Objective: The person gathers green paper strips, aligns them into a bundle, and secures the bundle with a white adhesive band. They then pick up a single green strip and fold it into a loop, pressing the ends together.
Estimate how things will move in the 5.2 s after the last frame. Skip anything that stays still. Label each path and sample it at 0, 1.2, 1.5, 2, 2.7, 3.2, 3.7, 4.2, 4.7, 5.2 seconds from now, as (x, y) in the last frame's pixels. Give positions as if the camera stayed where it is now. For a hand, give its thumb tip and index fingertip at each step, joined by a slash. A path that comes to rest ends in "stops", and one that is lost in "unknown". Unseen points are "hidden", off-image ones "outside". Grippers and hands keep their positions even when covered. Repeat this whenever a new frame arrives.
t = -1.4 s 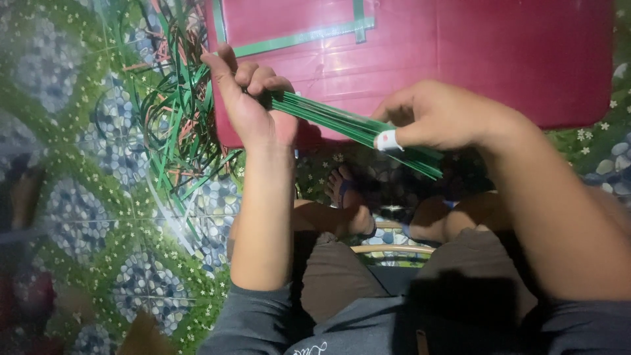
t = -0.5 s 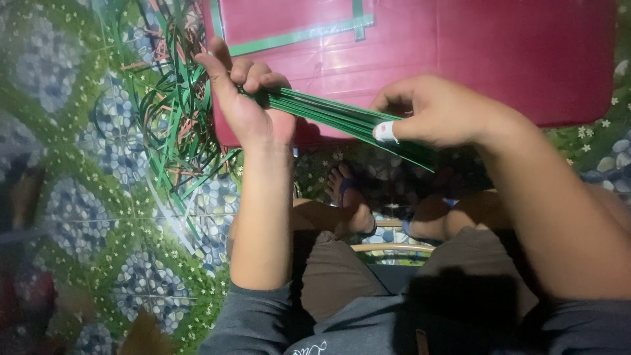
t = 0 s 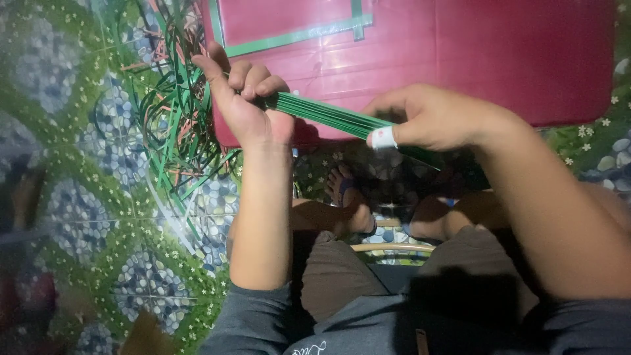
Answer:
bundle of green strips: (335, 117) (330, 109) (331, 88) (350, 77) (348, 90) (347, 92) (345, 104) (341, 104) (344, 99) (341, 90)
left hand: (196, 62)/(213, 48) (209, 59)/(233, 39) (305, 62)/(318, 44) (345, 76)/(355, 62) (335, 73)/(335, 50) (335, 74)/(344, 62) (328, 85)/(325, 77) (320, 77)/(321, 70) (328, 73)/(330, 58) (329, 75)/(334, 52)
right hand: (371, 144)/(358, 131) (367, 129)/(358, 132) (372, 112)/(365, 111) (389, 84)/(403, 104) (424, 60)/(424, 77) (420, 62)/(424, 63) (447, 47)/(445, 47) (469, 29)/(449, 1) (418, 62)/(427, 63) (388, 92)/(401, 94)

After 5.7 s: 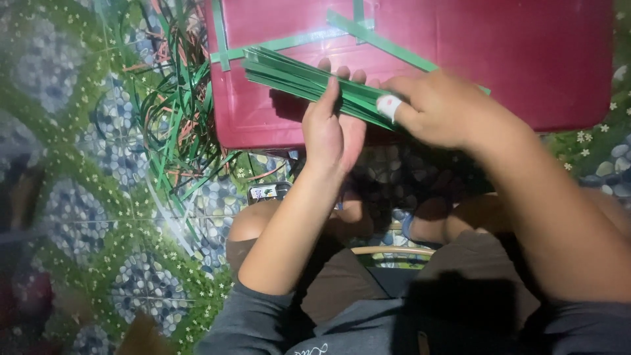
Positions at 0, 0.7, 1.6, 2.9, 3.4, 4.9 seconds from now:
bundle of green strips: (342, 94) (340, 89) (331, 93) (334, 104) (327, 105) (299, 86)
left hand: (334, 80)/(328, 65) (321, 76)/(330, 60) (290, 59)/(304, 33) (226, 73)/(259, 79) (206, 78)/(245, 114) (155, 93)/(184, 118)
right hand: (384, 107)/(390, 105) (389, 129)/(395, 108) (389, 123)/(412, 119) (392, 121)/(402, 118) (389, 114)/(405, 108) (436, 53)/(420, 31)

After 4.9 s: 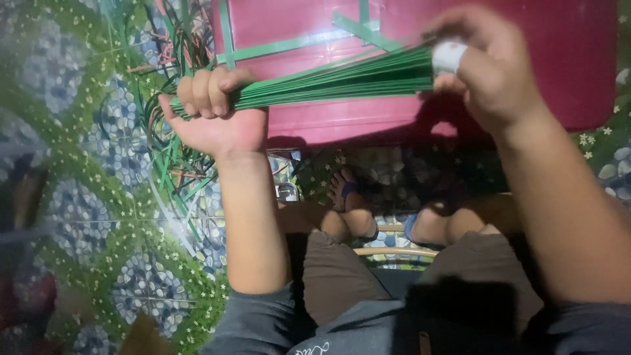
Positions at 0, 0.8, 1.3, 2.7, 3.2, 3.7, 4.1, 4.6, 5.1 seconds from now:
bundle of green strips: (306, 87) (299, 81) (297, 81) (298, 80) (298, 78) (297, 79) (294, 83) (292, 88) (314, 103)
single green strip: hidden hidden hidden (413, 44) (417, 39) (420, 35) (448, 29) (465, 25) (482, 21)
left hand: (163, 93)/(193, 117) (164, 94)/(189, 117) (163, 94)/(188, 118) (166, 94)/(190, 115) (167, 94)/(191, 114) (165, 93)/(189, 114) (167, 95)/(190, 112) (166, 96)/(193, 107) (190, 79)/(214, 101)
right hand: (442, 55)/(426, 33) (424, 41)/(433, 52) (424, 44)/(429, 58) (446, 30)/(449, 32) (464, 32)/(455, 32) (465, 14)/(465, 20) (494, 26)/(454, 26) unknown

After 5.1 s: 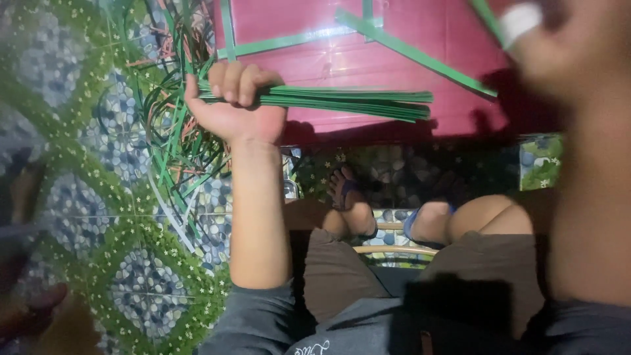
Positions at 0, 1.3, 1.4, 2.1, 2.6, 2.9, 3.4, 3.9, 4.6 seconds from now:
bundle of green strips: (315, 99) outside (402, 3) (409, 7) (326, 99) (398, 72) (411, 80) (408, 82) (399, 84)
single green strip: (487, 18) (490, 1) stops
left hand: (190, 73)/(214, 96) outside/(426, 42) outside/(433, 53) (532, 0)/(430, 54) (276, 76)/(327, 78) (333, 74)/(330, 71) (366, 103)/(347, 92) (364, 98)/(338, 102) (344, 105)/(330, 107)
right hand: (492, 26)/(483, 7) (373, 101)/(378, 98) (374, 100)/(381, 98) (366, 89)/(382, 101) (391, 118)/(410, 128) (470, 79)/(481, 87) (480, 76)/(489, 95) (471, 80)/(483, 96) (458, 80)/(474, 94)

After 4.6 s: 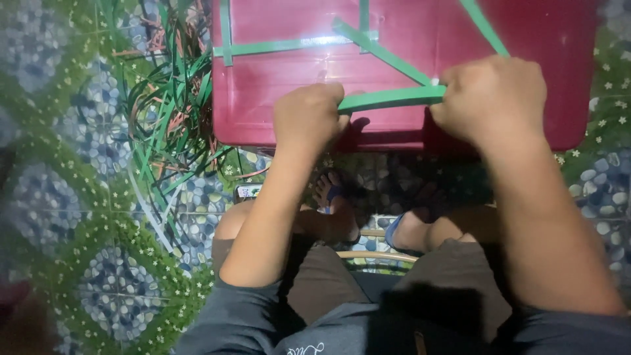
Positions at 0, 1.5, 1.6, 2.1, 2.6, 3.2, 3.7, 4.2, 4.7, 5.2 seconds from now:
left hand: (340, 114)/(327, 115) (334, 113)/(324, 108) (332, 114)/(323, 112) (339, 110)/(336, 102) (333, 109)/(325, 114) (341, 112)/(349, 91) (355, 98)/(345, 118) (327, 90)/(321, 106) (335, 106)/(345, 94) (336, 81)/(323, 104)
right hand: (450, 99)/(464, 113) (445, 99)/(456, 103) (446, 100)/(455, 106) (440, 100)/(447, 98) (444, 95)/(458, 110) (445, 100)/(452, 100) (442, 94)/(448, 97) (462, 92)/(475, 97) (462, 88)/(466, 96) (465, 84)/(469, 92)

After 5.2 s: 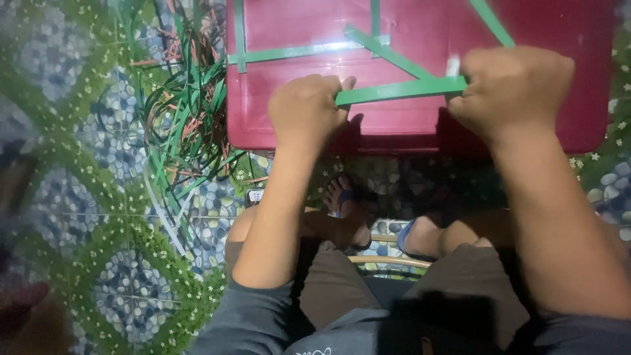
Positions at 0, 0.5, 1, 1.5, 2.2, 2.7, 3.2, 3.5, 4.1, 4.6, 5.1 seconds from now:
bundle of green strips: (402, 90) (406, 89) (404, 89) (404, 89) (411, 82) (411, 86) (410, 79) (409, 77) (411, 86) (408, 85) (406, 85)
left hand: (349, 84)/(336, 106) (342, 109)/(333, 115) (343, 106)/(333, 108) (341, 108)/(328, 109) (355, 95)/(358, 102) (349, 93)/(352, 97) (352, 100)/(358, 98) (353, 94)/(356, 99) (349, 93)/(350, 102) (348, 70)/(323, 105) (322, 82)/(322, 101)
right hand: (480, 84)/(484, 92) (483, 94)/(483, 95) (475, 93)/(485, 95) (476, 95)/(486, 95) (466, 80)/(469, 88) (477, 93)/(474, 80) (469, 89)/(473, 92) (473, 90)/(472, 87) (483, 77)/(484, 81) (488, 85)/(493, 87) (484, 85)/(496, 78)

